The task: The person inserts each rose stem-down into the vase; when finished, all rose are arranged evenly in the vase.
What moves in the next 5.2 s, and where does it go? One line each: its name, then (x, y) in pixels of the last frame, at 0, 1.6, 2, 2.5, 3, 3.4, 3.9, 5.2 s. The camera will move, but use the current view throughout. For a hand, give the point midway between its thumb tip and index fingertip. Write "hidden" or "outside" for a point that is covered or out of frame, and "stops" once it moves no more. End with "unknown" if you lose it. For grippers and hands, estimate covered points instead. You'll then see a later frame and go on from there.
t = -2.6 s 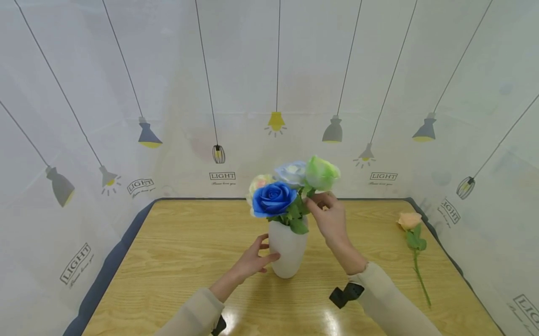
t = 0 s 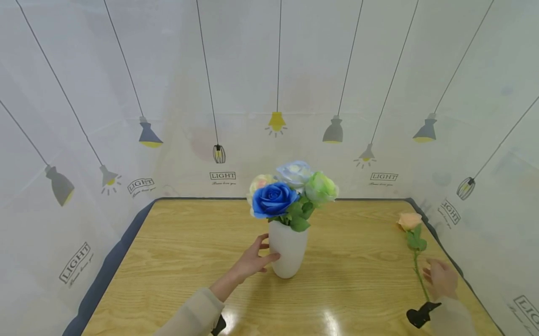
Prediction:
peach rose: (415, 243) (388, 225) (381, 201) (370, 169) (379, 153) (368, 151) (337, 154) (301, 178)
right hand: (421, 254) (382, 241) (370, 227) (358, 212) (347, 203) (327, 200) (309, 206) (306, 212)

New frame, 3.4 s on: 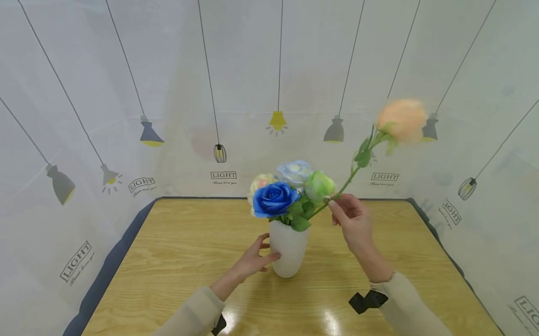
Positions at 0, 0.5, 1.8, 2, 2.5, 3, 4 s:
peach rose: (369, 151) (338, 154) (302, 178) (303, 177) (301, 174) (296, 174) (305, 198)
right hand: (328, 200) (310, 206) (307, 212) (312, 202) (296, 185) (293, 186) (300, 216)

